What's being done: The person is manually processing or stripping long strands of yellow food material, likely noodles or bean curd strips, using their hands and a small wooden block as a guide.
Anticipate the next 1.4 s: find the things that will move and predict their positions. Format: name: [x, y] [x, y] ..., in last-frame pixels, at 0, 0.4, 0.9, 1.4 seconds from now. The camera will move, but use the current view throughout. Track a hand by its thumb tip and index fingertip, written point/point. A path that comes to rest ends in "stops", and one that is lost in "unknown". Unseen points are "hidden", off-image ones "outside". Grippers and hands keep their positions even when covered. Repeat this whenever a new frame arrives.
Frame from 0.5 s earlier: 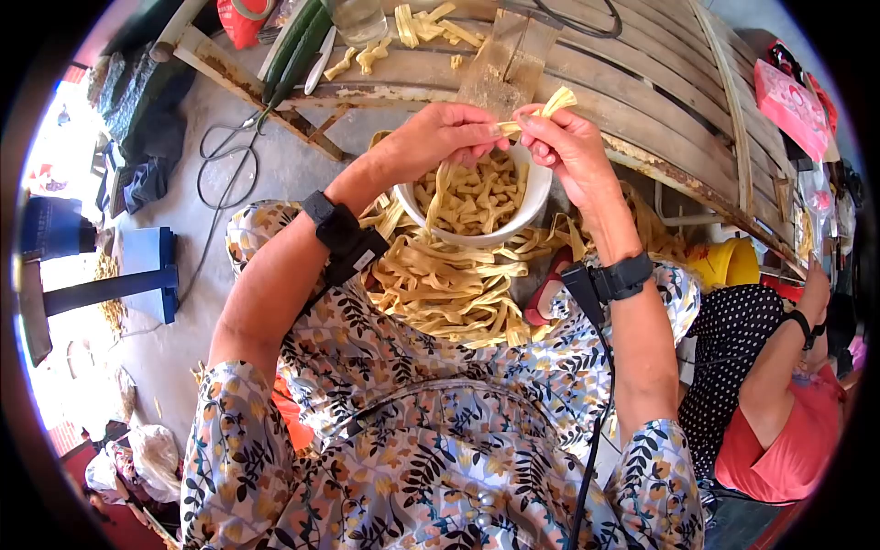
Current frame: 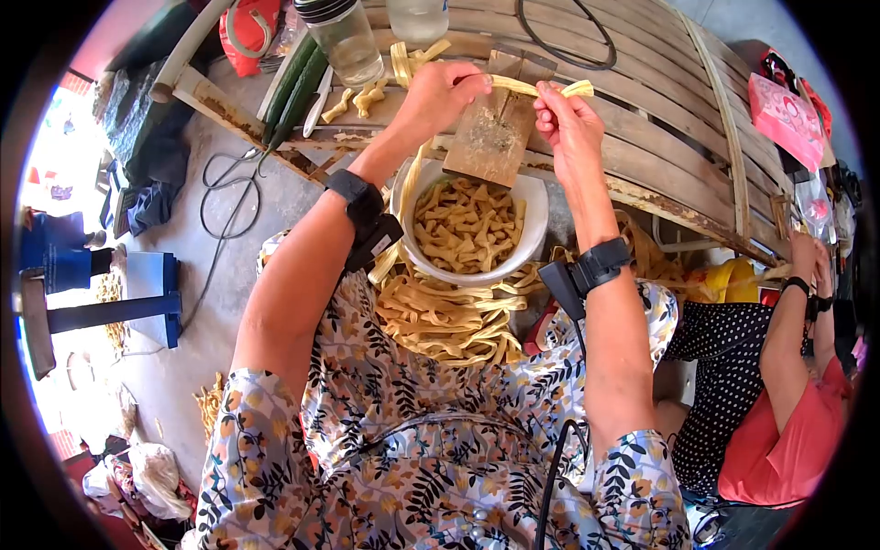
long yellow bean curd strip: [503, 82] [505, 82] [465, 86] [499, 172]
left hand: [486, 84]/[483, 90] [487, 82]/[487, 90] [469, 89]/[481, 102] [492, 180]/[498, 179]
right hand: [545, 86]/[543, 89] [546, 84]/[543, 88] [537, 122]/[534, 123] [525, 159]/[518, 155]

